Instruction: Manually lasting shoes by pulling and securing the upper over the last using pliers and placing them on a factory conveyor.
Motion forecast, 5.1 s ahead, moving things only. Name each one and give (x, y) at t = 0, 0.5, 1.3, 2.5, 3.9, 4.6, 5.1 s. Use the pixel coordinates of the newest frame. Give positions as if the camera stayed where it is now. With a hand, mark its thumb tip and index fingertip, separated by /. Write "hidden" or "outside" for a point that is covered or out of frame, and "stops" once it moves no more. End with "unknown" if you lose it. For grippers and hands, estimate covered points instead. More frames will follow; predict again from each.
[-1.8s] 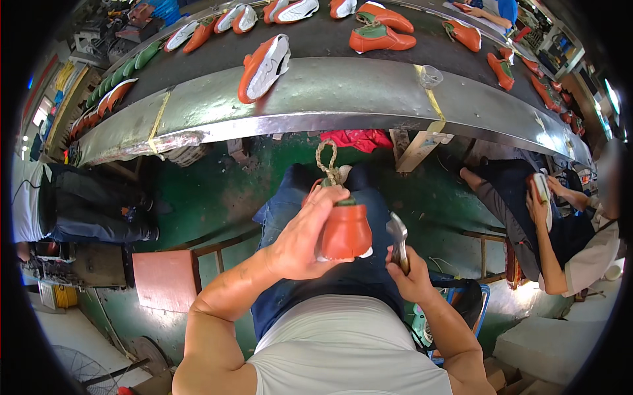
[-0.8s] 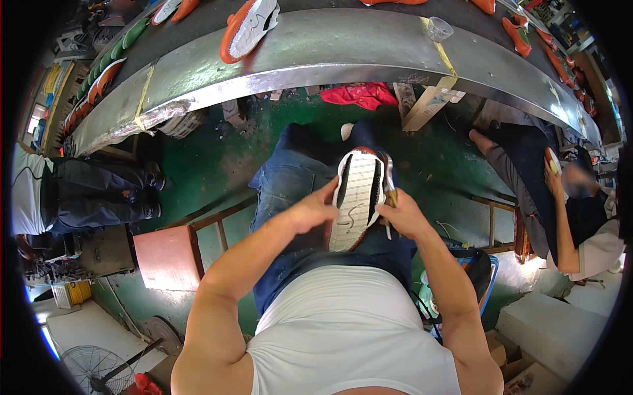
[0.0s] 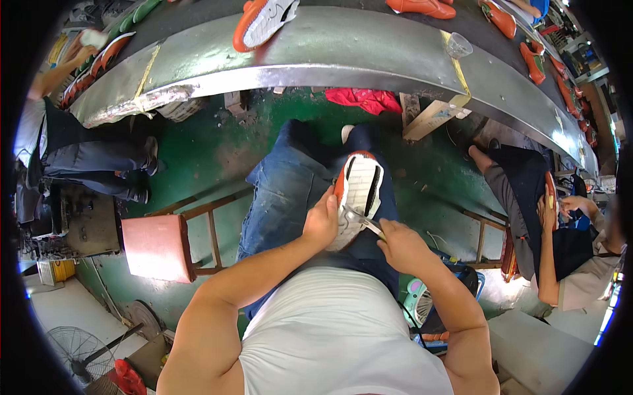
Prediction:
metal lasting pliers: (368, 224) (387, 208) (375, 205) (371, 226) (387, 190) (369, 212) (367, 221)
orange shoe on a last: (356, 197) (360, 195) (358, 203) (361, 210) (358, 205) stops
left hand: (333, 198)/(330, 189) (349, 209)/(358, 185) (343, 231)/(334, 192) (339, 220)/(341, 210) (349, 215)/(361, 192) (354, 223)/(339, 188) (343, 233)/(338, 198)
right hand: (377, 240)/(383, 226) (392, 228)/(398, 225) (378, 215)/(385, 220) (384, 248)/(387, 236) (383, 212)/(385, 221) (374, 227)/(383, 228) (377, 237)/(381, 238)

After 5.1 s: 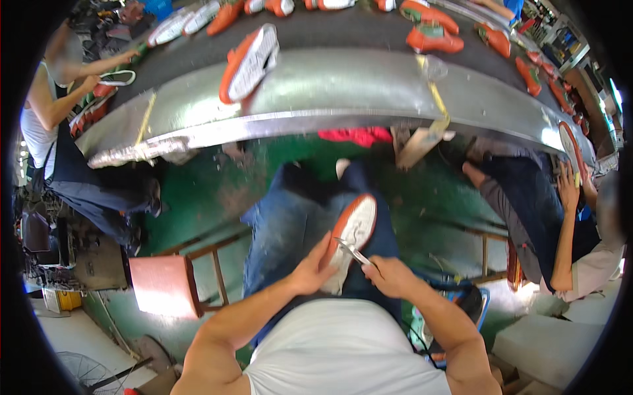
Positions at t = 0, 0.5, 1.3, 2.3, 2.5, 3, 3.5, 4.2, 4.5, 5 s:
metal lasting pliers: (356, 254) (385, 241) (385, 210) (374, 200) (372, 197) (369, 219) (371, 231) (379, 211) (381, 209) (404, 218)
orange shoe on a last: (349, 237) (365, 53) (363, 24) stops
orange shoe on a last: (249, 64) (249, 64) (249, 64) (249, 64) (249, 64) (249, 64) (238, 65) (343, 232) (323, 243) (329, 227)
orange shoe on a last: (280, 6) (280, 6) outside (291, 5) (280, 16) (209, 63) (190, 90) stops
orange shoe on a last: (255, 5) (255, 5) (255, 5) outside (264, 5) (192, 51) (164, 91) stops
left hand: (335, 266)/(328, 234) (348, 62)/(343, 41) (305, 6)/(293, 5) (284, 7)/(269, 14) (267, 17)/(255, 23) (190, 65)/(179, 73) (241, 72)/(219, 76) (330, 255)/(322, 222) (333, 229)/(328, 223) (343, 204)/(339, 176)
right hand: (367, 268)/(372, 268) (389, 250)/(378, 259) (391, 214)/(378, 226) (383, 186)/(370, 205) (378, 185)/(366, 205) (377, 222)/(363, 237) (377, 236)/(364, 248) (360, 238)/(375, 221) (368, 230)/(375, 222) (392, 242)/(391, 231)

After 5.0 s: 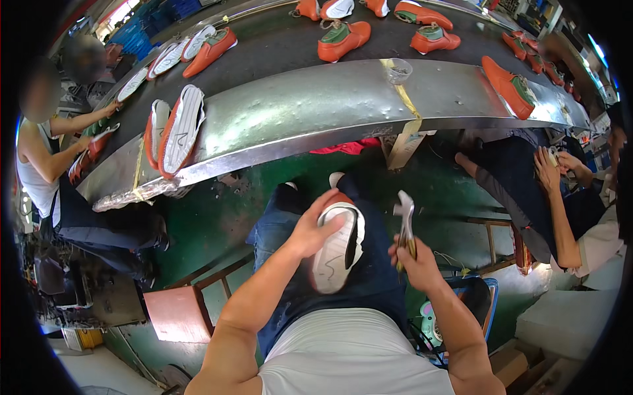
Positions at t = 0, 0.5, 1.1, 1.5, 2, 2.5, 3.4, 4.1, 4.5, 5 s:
metal lasting pliers: (407, 225) (355, 264) (346, 257) (358, 241) (373, 232) (364, 259) (370, 233) (398, 240) (394, 248) (367, 256)
orange shoe on a last: (335, 244) (324, 259) (323, 258) (333, 251) (344, 250) (354, 245) (347, 242) (343, 234) (342, 250) (351, 250)
left hand: (345, 221)/(339, 194) (319, 243)/(319, 214) (317, 234)/(317, 213) (330, 239)/(322, 213) (330, 266)/(335, 236) (346, 273)/(335, 237) (340, 249)/(342, 225) (320, 266)/(312, 222) (356, 224)/(343, 210) (343, 248)/(335, 252)
right hand: (397, 250)/(396, 239) (355, 286)/(346, 277) (364, 276)/(368, 270) (359, 263)/(367, 256) (365, 257)/(372, 247) (381, 271)/(378, 252) (379, 252)/(385, 251) (400, 250)/(391, 260) (394, 269)/(393, 267) (378, 277)/(383, 274)

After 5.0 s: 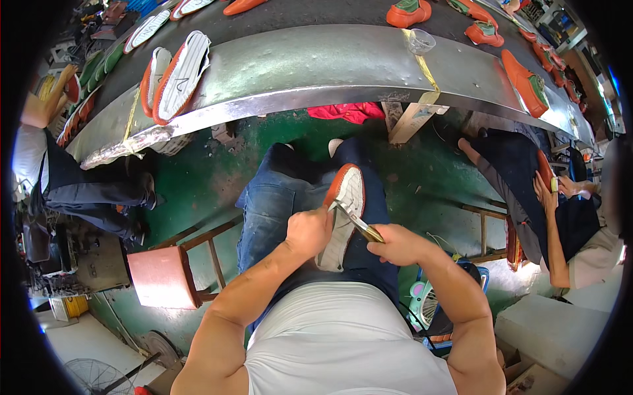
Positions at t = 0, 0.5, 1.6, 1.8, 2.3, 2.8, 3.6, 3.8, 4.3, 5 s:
metal lasting pliers: (358, 223) (345, 224) (351, 245) (351, 244) (359, 264) (357, 206) (373, 214) (380, 214) (374, 212) (378, 215)
orange shoe on a last: (341, 215) (333, 214) (338, 217) (336, 217) (341, 216) (337, 213) (282, 0) (294, 7) (294, 7) (300, 3)
orange shoe on a last: (181, 77) (181, 77) (181, 77) (181, 77) (181, 77) (181, 77) (181, 77) (181, 77) (186, 83) (217, 68)
left hand: (333, 212)/(325, 217) (329, 199)/(330, 186) (348, 205)/(339, 198) (344, 205)/(337, 197) (338, 230)/(321, 197) (332, 242)/(313, 205) (281, 15)/(287, 2) (278, 30)/(285, 23) (201, 49)/(190, 50) (258, 14)/(244, 4)
right hand: (368, 247)/(374, 244) (345, 242)/(351, 242) (365, 260)/(365, 243) (363, 258)/(367, 249) (376, 273)/(381, 267) (366, 219)/(371, 231) (380, 222)/(369, 235) stops

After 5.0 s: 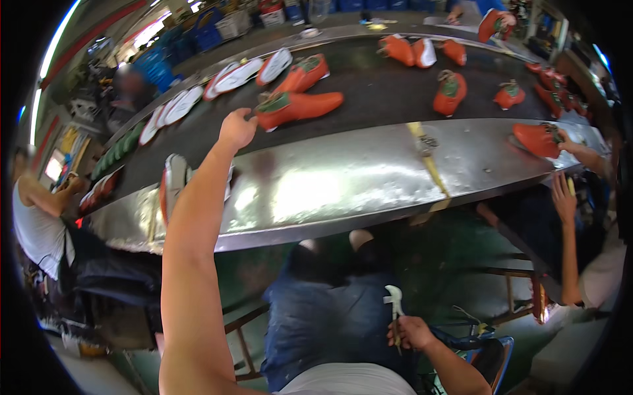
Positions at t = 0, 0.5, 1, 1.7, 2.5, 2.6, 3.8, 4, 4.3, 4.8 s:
metal lasting pliers: (396, 311) (395, 311) (372, 313) (355, 280) (364, 341) (362, 336) (379, 302) (375, 305) (378, 311) (377, 346)
orange shoe on a last: (297, 107) (312, 115) stops
orange shoe on a last: (228, 183) (219, 208) (328, 320) (350, 332) (345, 328) (343, 328) (342, 322) (345, 315) (350, 319) (371, 314)
left hand: (258, 124)/(243, 109) (240, 192)/(240, 166) (312, 317)/(297, 281) (345, 322)/(343, 297) (336, 319)/(333, 289) (335, 315)/(332, 289) (333, 314)/(337, 299) (335, 321)/(346, 306) (333, 340)/(345, 319) (354, 347)/(341, 314)
right hand: (402, 316)/(390, 328) (401, 316)/(390, 327) (352, 345)/(368, 320) (359, 311)/(366, 301) (360, 353)/(355, 346) (360, 349)/(358, 348) (359, 329)/(379, 315) (359, 329)/(374, 319) (372, 334)/(379, 324) (389, 357)/(388, 338)

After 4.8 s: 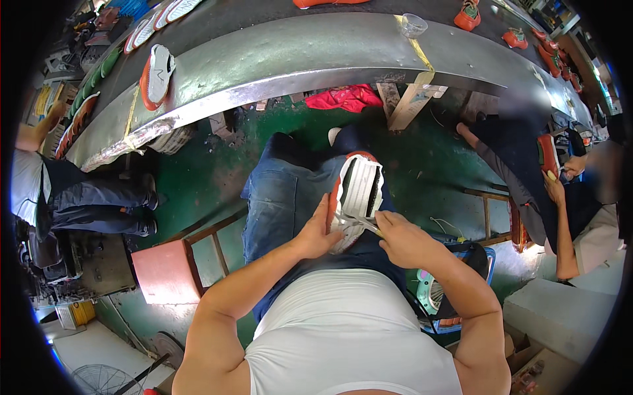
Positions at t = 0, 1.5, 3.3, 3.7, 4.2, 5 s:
metal lasting pliers: (366, 224) (370, 188) (355, 216) (361, 206) (353, 181) (386, 206)
orange shoe on a last: (355, 200) (352, 199) (340, 198) (343, 198) (342, 201) (333, 199)
left hand: (338, 234)/(324, 195) (336, 216)/(325, 192) (330, 201)/(328, 183) (336, 205)/(334, 177) (338, 208)/(331, 179) (319, 220)/(321, 189)
right hand: (379, 238)/(377, 216) (376, 204)/(383, 204) (360, 235)/(362, 226) (362, 225)/(364, 224) (360, 195)/(367, 205) (379, 227)/(379, 227)

